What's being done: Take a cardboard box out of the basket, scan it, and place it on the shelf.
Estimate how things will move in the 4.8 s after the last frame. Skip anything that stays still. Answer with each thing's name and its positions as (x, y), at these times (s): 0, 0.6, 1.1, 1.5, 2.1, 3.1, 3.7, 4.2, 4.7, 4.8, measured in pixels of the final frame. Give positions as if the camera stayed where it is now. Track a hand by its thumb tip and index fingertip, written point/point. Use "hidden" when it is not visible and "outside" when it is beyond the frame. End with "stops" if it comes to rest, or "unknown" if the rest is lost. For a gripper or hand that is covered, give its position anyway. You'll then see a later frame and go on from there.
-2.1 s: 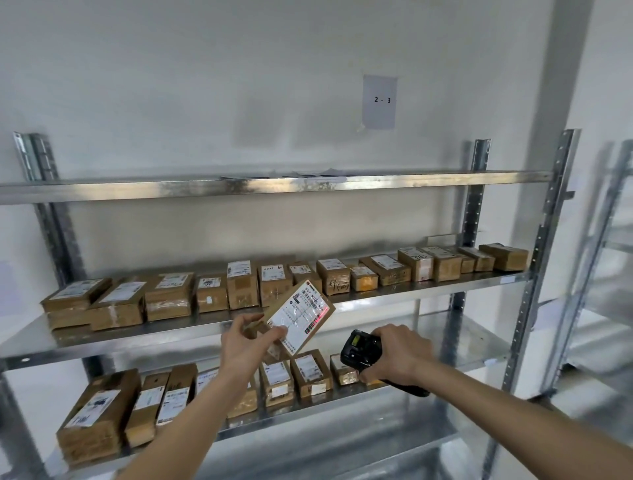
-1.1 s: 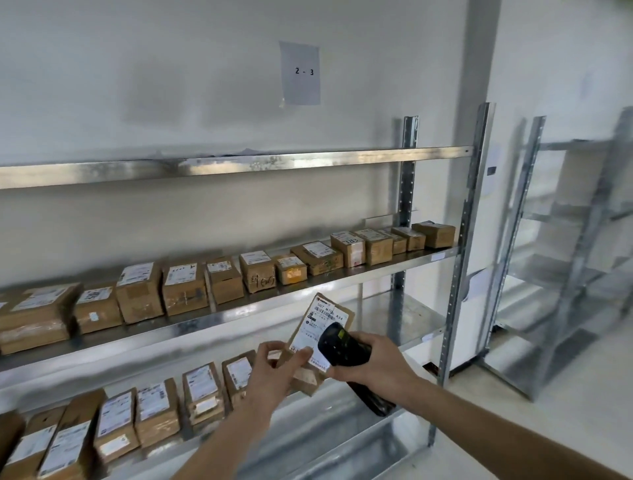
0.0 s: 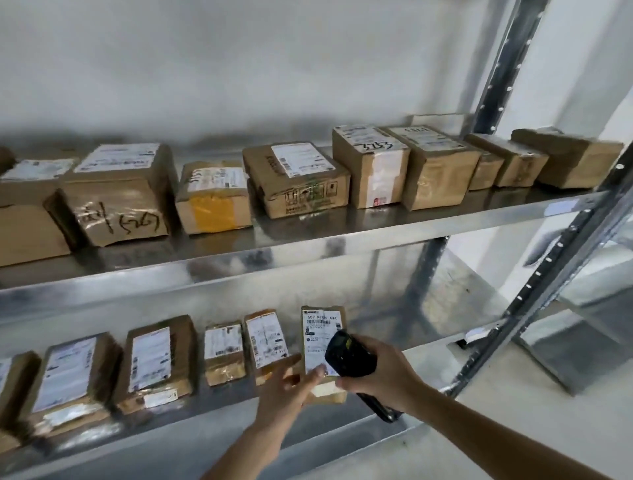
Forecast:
black handheld barcode scanner: (358, 368) (347, 337) (327, 320) (339, 326) (217, 362) hidden hidden hidden hidden hidden
small cardboard box with shipping label and white sticker: (322, 351) (316, 333) (301, 320) (302, 317) (301, 312) stops
left hand: (324, 366)/(305, 359) (322, 342)/(315, 338) (303, 323)/(291, 324) (300, 327)/(292, 329) (133, 372)/(124, 357) unknown
right hand: (339, 389)/(337, 345) (339, 355)/(332, 328) (321, 338)/(315, 311) (328, 344)/(321, 314) (193, 399)/(192, 338) unknown

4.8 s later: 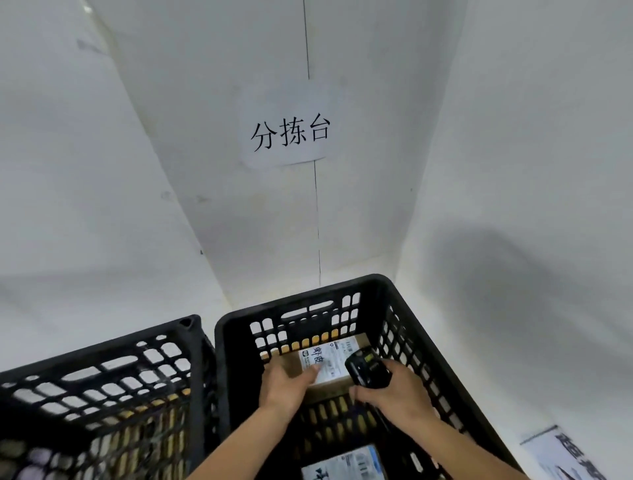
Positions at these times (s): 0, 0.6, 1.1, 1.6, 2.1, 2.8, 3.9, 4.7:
black handheld barcode scanner: (372, 378) (371, 373) (399, 406) hidden hidden hidden hidden hidden
long narrow cardboard box with handwritten label: (326, 366) (322, 372) (329, 367) outside hidden hidden hidden hidden
left hand: (321, 364)/(285, 354) (305, 378)/(295, 371) (298, 384)/(277, 359) unknown
right hand: (350, 396)/(364, 377) (349, 385)/(362, 366) (360, 414)/(384, 388) unknown

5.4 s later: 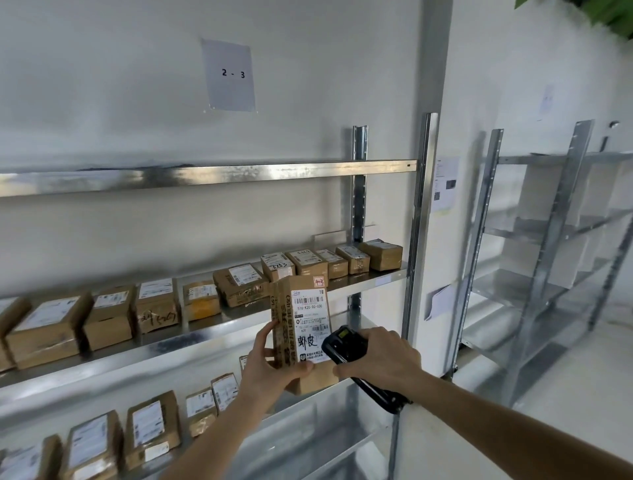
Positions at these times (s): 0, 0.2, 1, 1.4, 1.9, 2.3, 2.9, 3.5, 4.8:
black handheld barcode scanner: (358, 363) (366, 374) (335, 373) (317, 380) (306, 373) (302, 368) (304, 368) (178, 456) hidden
long narrow cardboard box with handwritten label: (305, 333) (316, 340) (310, 362) (294, 369) (285, 363) (282, 360) (282, 365) (282, 365) hidden
left hand: (315, 367)/(281, 322) (324, 369)/(296, 340) (310, 381)/(304, 376) (298, 378)/(293, 377) (289, 371)/(287, 381) (284, 376)/(283, 373) (275, 385)/(271, 387) outside unknown
right hand: (333, 373)/(349, 348) (340, 381)/(347, 359) (324, 382)/(321, 364) (309, 390)/(306, 378) (300, 386)/(296, 372) (296, 380)/(291, 367) (296, 379)/(294, 363) outside/(157, 446) unknown

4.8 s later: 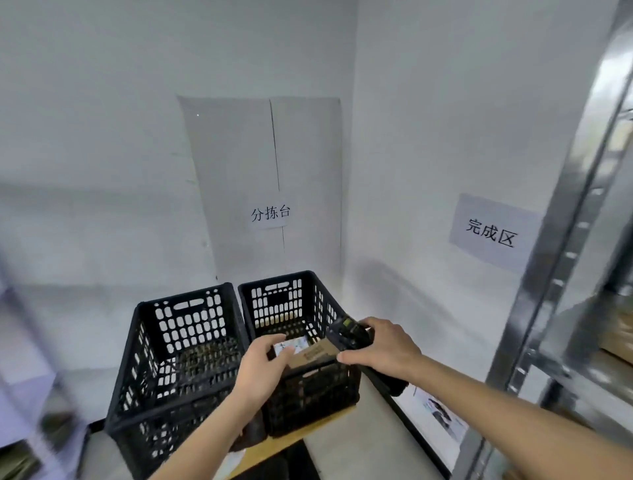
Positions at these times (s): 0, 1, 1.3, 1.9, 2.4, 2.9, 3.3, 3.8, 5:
black handheld barcode scanner: (363, 349) (313, 324) (307, 332) (303, 330) (306, 327) (309, 284) (325, 273) (440, 311) hidden
small cardboard box with white and blue label: (292, 347) (293, 339) (293, 346) (292, 351) (289, 345) (289, 294) (296, 273) (386, 289) hidden
left hand: (292, 342)/(283, 330) (287, 328)/(274, 327) (286, 336)/(272, 338) (284, 347)/(269, 350) (277, 347)/(274, 352) (279, 291)/(275, 285) (285, 266)/(283, 255) (364, 259)/(361, 265) unknown
right hand: (335, 360)/(349, 333) (303, 328)/(310, 325) (297, 336)/(306, 332) (295, 334)/(307, 333) (295, 328)/(301, 328) (299, 287)/(304, 286) (308, 267)/(318, 264) (406, 295)/(430, 288) unknown

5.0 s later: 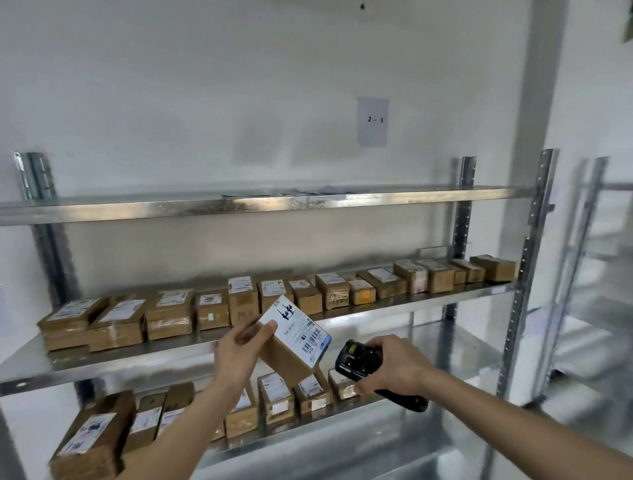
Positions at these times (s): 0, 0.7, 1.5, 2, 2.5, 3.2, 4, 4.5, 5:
black handheld barcode scanner: (374, 370) (414, 380) (502, 397) (564, 352) (533, 339) (475, 352) (446, 353) (438, 350) (445, 350)
small cardboard box with white and blue label: (291, 338) (323, 341) (443, 368) (519, 343) (511, 323) (464, 337) (441, 339) (434, 336) (437, 333)
left hand: (274, 324)/(259, 316) (306, 322)/(294, 311) (419, 354)/(412, 351) (504, 350)/(485, 337) (508, 329)/(487, 324) (469, 349)/(452, 353) (433, 364)/(428, 355) (428, 354)/(418, 354) (432, 353)/(425, 349)
right hand: (353, 394)/(361, 351) (391, 402)/(398, 356) (474, 403)/(475, 377) (544, 358)/(543, 341) (519, 343)/(515, 326) (473, 362)/(465, 348) (445, 358)/(438, 353) (438, 358)/(429, 349) (445, 358)/(437, 348)

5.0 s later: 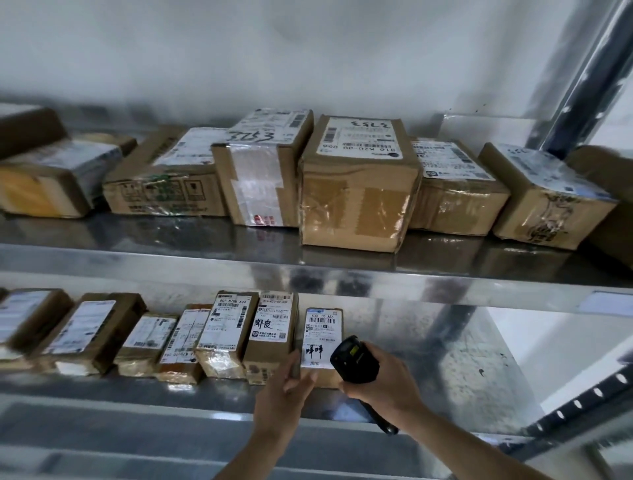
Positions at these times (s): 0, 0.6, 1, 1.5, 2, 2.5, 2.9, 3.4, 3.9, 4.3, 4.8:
black handheld barcode scanner: (361, 374) (81, 368) outside hidden hidden outside outside outside outside outside hidden
small cardboard box with white and blue label: (322, 345) (224, 378) hidden hidden hidden hidden hidden hidden hidden hidden hidden
left hand: (316, 372)/(307, 354) outside unknown
right hand: (343, 393)/(347, 361) (18, 411)/(78, 336) outside unknown

